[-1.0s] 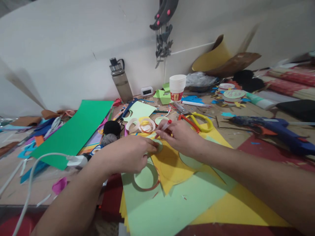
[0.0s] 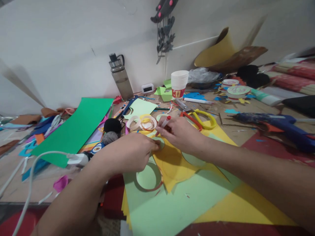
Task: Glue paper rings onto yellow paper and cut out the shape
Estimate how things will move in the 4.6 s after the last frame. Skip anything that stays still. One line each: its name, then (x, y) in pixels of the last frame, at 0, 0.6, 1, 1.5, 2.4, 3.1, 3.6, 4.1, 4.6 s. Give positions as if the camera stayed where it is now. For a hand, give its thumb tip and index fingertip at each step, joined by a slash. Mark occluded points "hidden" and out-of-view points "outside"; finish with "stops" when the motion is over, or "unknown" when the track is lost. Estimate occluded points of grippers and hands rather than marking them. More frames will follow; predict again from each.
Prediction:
red and clear pen: (164, 124) (161, 120) (168, 115) (159, 117) (148, 123) (152, 120) (168, 107) (182, 134) (163, 143)
small light green paper disc: (159, 144) (160, 147) (160, 148) (158, 144) (154, 146) (158, 144) (159, 145) (158, 148) (155, 150)
left hand: (146, 153)/(155, 154) (146, 151)/(156, 152) (152, 152)/(156, 152) (186, 201)/(166, 165) (173, 185)/(166, 162) (170, 178)/(169, 157) (154, 145)/(161, 147) (153, 143)/(160, 146) (156, 126)/(157, 143)
right hand: (157, 127)/(160, 135) (152, 126)/(157, 135) (156, 120)/(159, 128) (150, 121)/(153, 132) (146, 128)/(152, 136) (148, 123)/(153, 134) (159, 110)/(161, 121) (167, 137)/(167, 147) (154, 145)/(153, 148)

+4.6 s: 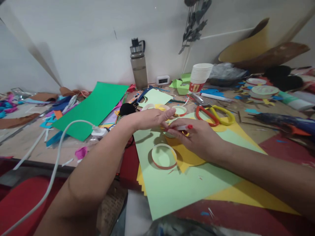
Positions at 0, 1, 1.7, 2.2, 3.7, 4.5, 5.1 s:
red and clear pen: (180, 128) (206, 115) (179, 127) (178, 126) (180, 129) (227, 94) (231, 87)
small light green paper disc: (170, 134) (173, 133) (170, 135) (169, 135) (170, 136) (174, 131) (168, 126)
left hand: (177, 110)/(171, 129) (165, 133)/(175, 129) (163, 128)/(169, 132) (163, 128)/(167, 132) (164, 129)/(169, 133) (173, 137)/(182, 128) (173, 129)/(178, 127)
right hand: (171, 129)/(169, 132) (193, 115)/(193, 125) (169, 130)/(169, 132) (168, 128)/(168, 132) (169, 131)/(170, 135) (212, 90)/(206, 91) (219, 85)/(210, 86)

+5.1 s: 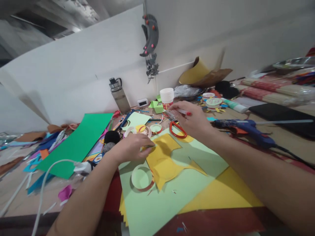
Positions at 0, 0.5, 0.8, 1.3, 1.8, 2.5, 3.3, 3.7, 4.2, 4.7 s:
blue hot glue gun: (244, 127) (244, 127) (244, 127) (244, 127) (244, 127) (244, 127) (244, 127) (244, 127) (237, 125) (261, 99)
small red and white paper ring: (144, 131) (144, 131) (144, 131) (146, 134) (147, 134) (146, 133) (146, 129) (145, 128) (148, 132) (153, 132)
left hand: (151, 150)/(156, 148) (133, 123)/(137, 122) (134, 126)/(137, 126) (140, 136)/(140, 139) (148, 146)/(144, 145) (146, 134)/(140, 136) (145, 134)/(144, 134) (146, 131)/(145, 132) (150, 134)/(149, 134) (155, 138)/(154, 138)
right hand: (173, 111)/(169, 112) (166, 125)/(163, 118) (165, 129)/(163, 122) (164, 128)/(162, 123) (163, 132)/(162, 132) (166, 125)/(166, 128) (183, 103)/(181, 107) (176, 118)/(177, 123) (239, 129)/(246, 119) (254, 112)/(259, 112)

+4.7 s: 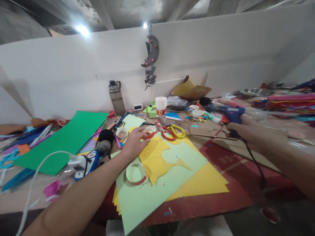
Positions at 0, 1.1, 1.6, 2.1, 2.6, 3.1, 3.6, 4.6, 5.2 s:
blue hot glue gun: (231, 114) (163, 65) (173, 120) (171, 127) (169, 129) (170, 130) stops
small red and white paper ring: (149, 132) (142, 134) (140, 140) (143, 142) stops
left hand: (149, 139)/(148, 139) (141, 127)/(141, 128) (140, 128)/(141, 136) (149, 146)/(147, 136) (148, 150)/(148, 137) (148, 150)/(148, 138) (147, 148)/(146, 141) stops
right hand: (226, 123)/(229, 123) (169, 74)/(159, 70) (170, 125)/(176, 128) (171, 132)/(171, 131) (170, 135)/(170, 136) (171, 134)/(174, 135) (170, 135)/(171, 135) (171, 134)/(173, 134) (173, 133)/(176, 133)

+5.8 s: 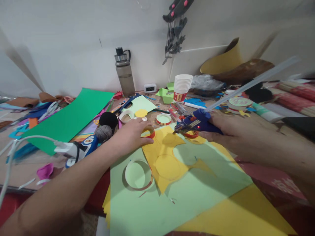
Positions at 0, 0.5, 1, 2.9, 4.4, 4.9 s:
blue hot glue gun: (197, 123) (201, 124) hidden (196, 128) (185, 131) (181, 130)
right hand: (198, 129)/(206, 131) (201, 130)/(216, 133) unknown

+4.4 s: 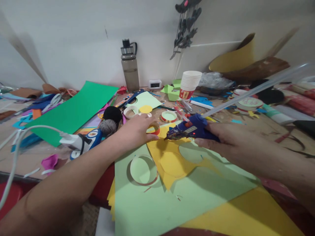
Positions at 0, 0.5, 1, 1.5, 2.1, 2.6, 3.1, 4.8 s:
blue hot glue gun: (193, 128) (189, 127) (187, 125) (186, 122) (189, 120) (190, 118) (188, 120) (195, 118)
left hand: (159, 137)/(158, 125) (157, 139)/(158, 125) (153, 140)/(157, 123) stops
right hand: (191, 136)/(206, 143) (188, 134)/(201, 140) (187, 132)/(195, 136) (187, 129)/(196, 134) (191, 127)/(198, 131) (190, 125)/(196, 129) (189, 127)/(196, 131) (195, 125)/(203, 129)

